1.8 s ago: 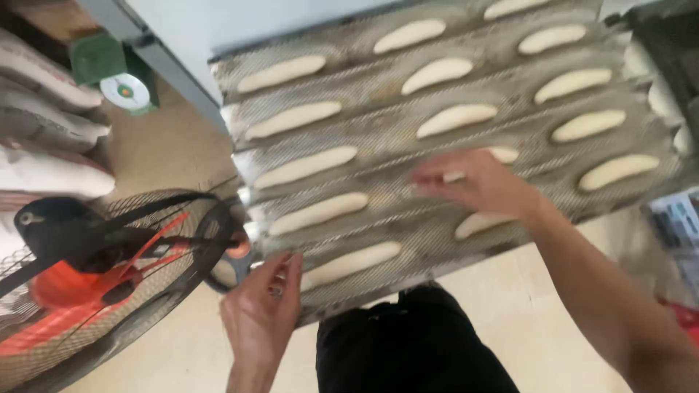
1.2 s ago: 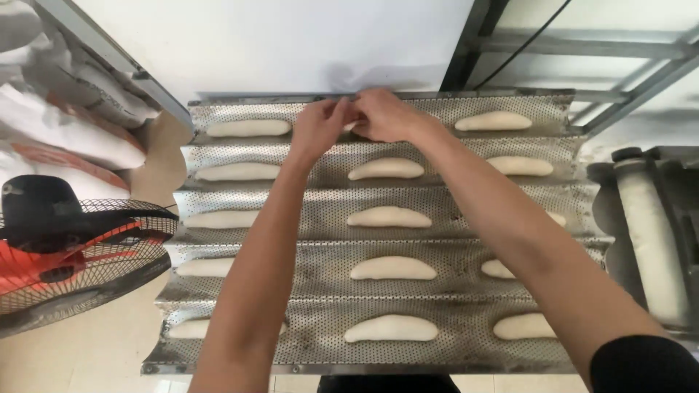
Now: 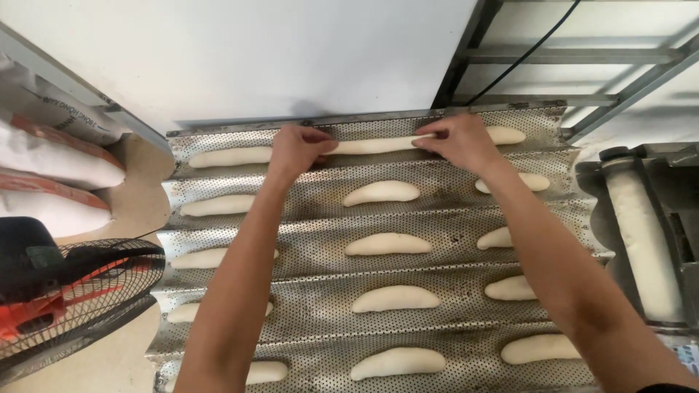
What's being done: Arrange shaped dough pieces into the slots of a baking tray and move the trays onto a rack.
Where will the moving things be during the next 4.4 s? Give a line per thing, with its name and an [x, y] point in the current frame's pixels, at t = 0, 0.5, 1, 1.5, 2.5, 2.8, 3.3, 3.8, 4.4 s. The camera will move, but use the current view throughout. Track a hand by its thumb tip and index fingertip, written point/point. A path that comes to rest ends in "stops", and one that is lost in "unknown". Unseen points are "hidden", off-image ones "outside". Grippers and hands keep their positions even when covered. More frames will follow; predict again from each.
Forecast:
shaped dough piece: [388, 243] [388, 243] [388, 243] [388, 243] [362, 248] [386, 246] stops
shaped dough piece: [395, 298] [395, 298] [395, 298] [395, 298] [395, 298] [395, 298] [395, 298] [395, 298] [373, 306]
left hand: [341, 148]/[334, 140] [334, 152]/[331, 149] [392, 190]/[381, 183] [354, 188]/[348, 180] [351, 234]/[351, 228] [383, 250]/[377, 239] [380, 251]/[375, 231] [343, 246]/[338, 238] [355, 276]/[356, 266]
right hand: [416, 148]/[416, 136] [382, 179]/[376, 169] [402, 203]/[394, 181] [417, 196]/[415, 181] [362, 264]/[356, 250] [393, 261]/[392, 237] [397, 248]/[393, 224] [416, 255]/[415, 237] [363, 324]/[356, 309]

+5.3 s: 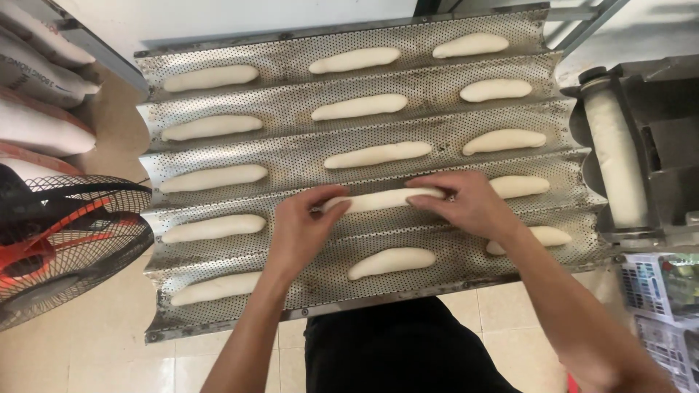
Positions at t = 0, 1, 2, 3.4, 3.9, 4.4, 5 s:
shaped dough piece: [392, 261] [366, 267] [388, 263] [406, 262] stops
shaped dough piece: [471, 45] [471, 45] hidden [462, 42] [509, 9] [504, 33] [502, 37]
left hand: [348, 203]/[348, 188] [367, 257]/[367, 250] [348, 276]/[345, 260] [465, 10]/[453, 29] outside [487, 26]/[472, 21] [469, 40]/[457, 30]
right hand: [415, 206]/[407, 188] [365, 281]/[366, 273] [438, 266]/[432, 246] [461, 52]/[455, 39] [529, 12]/outside [544, 27]/[538, 15] [549, 27]/[540, 16]

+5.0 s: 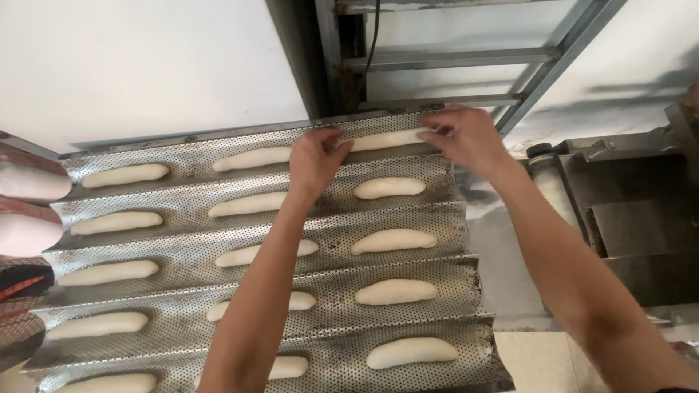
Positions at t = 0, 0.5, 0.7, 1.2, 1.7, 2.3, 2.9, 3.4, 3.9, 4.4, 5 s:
shaped dough piece: [393, 240] [393, 240] [393, 240] [393, 240] [393, 240] [366, 244] [390, 231] [399, 233] stops
shaped dough piece: [396, 291] [396, 291] [396, 291] [396, 291] [396, 291] [396, 291] [396, 291] [396, 291] [396, 291] [381, 301] [407, 286]
left hand: [352, 143]/[344, 133] [383, 174]/[380, 174] [386, 180]/[380, 171] [354, 186]/[349, 174] [353, 194]/[354, 185] [357, 212]/[357, 205] [390, 247]/[385, 229] [368, 249]/[366, 237] [355, 244]/[355, 236] [368, 285]/[374, 291] [395, 301]/[391, 276]
right hand: [423, 134]/[416, 123] [382, 197]/[373, 175] [392, 198]/[387, 179] [410, 189]/[409, 172] [433, 182]/[430, 171] [362, 260]/[357, 247] [406, 250]/[399, 222] [433, 241]/[427, 224] [442, 242]/[437, 224] [371, 322]/[362, 307] [414, 305]/[410, 272]

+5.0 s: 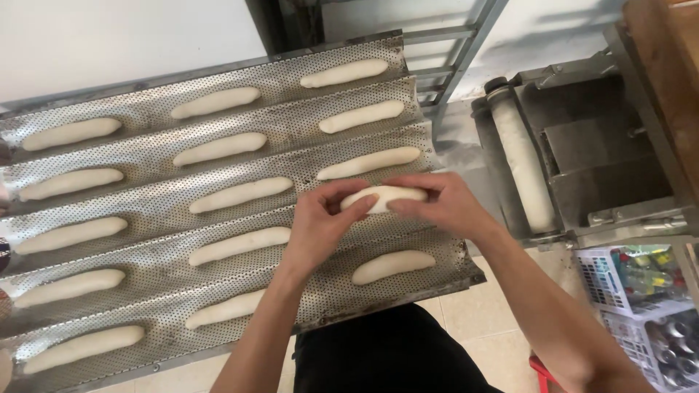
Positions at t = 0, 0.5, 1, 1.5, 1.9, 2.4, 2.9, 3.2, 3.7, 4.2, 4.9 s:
shaped dough piece: [393, 265] [393, 265] [393, 265] [363, 272] [394, 260] [394, 255] [397, 256] [398, 260] stops
left hand: [373, 201]/[368, 185] [334, 222]/[334, 212] [344, 223]/[342, 214] [349, 272]/[348, 262] [389, 281]/[382, 262] [358, 283]/[352, 256] [351, 283]/[349, 275] [352, 287]/[348, 272] [317, 142]/[319, 140] [346, 107]/[333, 99] [306, 130]/[299, 117]
right hand: [391, 208]/[385, 184] [432, 202]/[426, 187] [434, 202]/[426, 191] [367, 291]/[359, 276] [410, 282]/[401, 260] [432, 266]/[428, 245] [444, 265]/[436, 250] [449, 267]/[442, 250] [403, 113]/[406, 106] [382, 104]/[382, 93] [397, 105]/[399, 92]

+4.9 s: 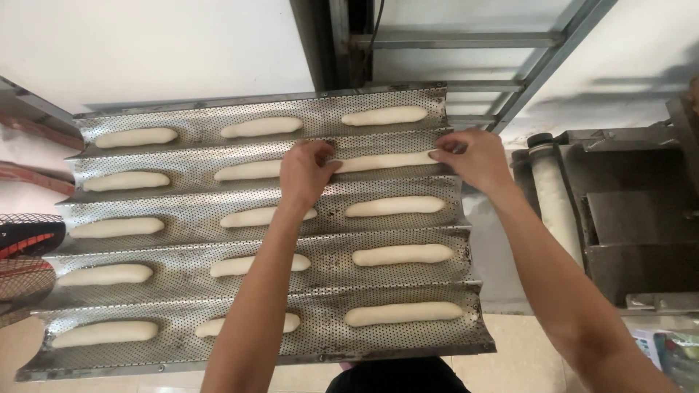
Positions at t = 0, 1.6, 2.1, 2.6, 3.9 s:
shaped dough piece: [262, 127] [226, 179] [220, 188] hidden hidden
shaped dough piece: [256, 170] [236, 206] [225, 218] hidden hidden
shaped dough piece: [262, 216] [255, 244] [247, 250] hidden hidden
shaped dough piece: [249, 265] [253, 284] [246, 286] hidden hidden
shaped dough piece: [384, 116] [339, 183] [319, 190] hidden hidden
shaped dough piece: [386, 162] [354, 219] [348, 222] hidden hidden
shaped dough piece: [394, 206] [371, 259] [363, 257] hidden hidden
shaped dough piece: [402, 254] [388, 288] [367, 293] hidden hidden
shaped dough piece: [404, 313] [377, 342] [361, 335] hidden hidden
perforated metal baguette tray: [262, 217] [280, 213] [233, 346] stops
left hand: [339, 166]/[334, 153] [191, 352]/[142, 382] [199, 351]/[142, 377] outside outside

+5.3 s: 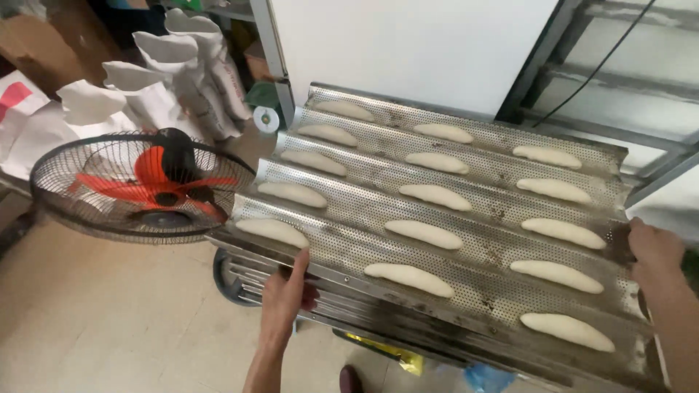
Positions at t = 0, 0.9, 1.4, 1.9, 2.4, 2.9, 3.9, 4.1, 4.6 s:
shaped dough piece: [343, 109] [324, 96] [310, 94] [331, 73] [343, 110] [337, 105] stops
shaped dough piece: [328, 134] [327, 139] [327, 139] [327, 139] [327, 139] [306, 129] [328, 131] [328, 131] [314, 118]
shaped dough piece: [313, 162] [313, 166] [313, 166] [313, 166] [313, 166] [313, 166] [313, 166] [313, 166] [296, 159]
left hand: [306, 250]/[318, 293] [290, 106]/[292, 118] [322, 74]/[332, 94] [330, 69]/[335, 69] [325, 107]/[325, 104] [302, 105]/[307, 116] [308, 128]/[306, 126] [309, 131]/[300, 126] [286, 122]/[294, 149]
right hand: [633, 217]/[636, 232] [370, 119]/[368, 112] [313, 105]/[322, 99] [337, 78]/[342, 76] [365, 115]/[368, 110] [295, 130]/[297, 128] [347, 137]/[349, 131] [350, 138]/[352, 132] [281, 154]/[286, 150]

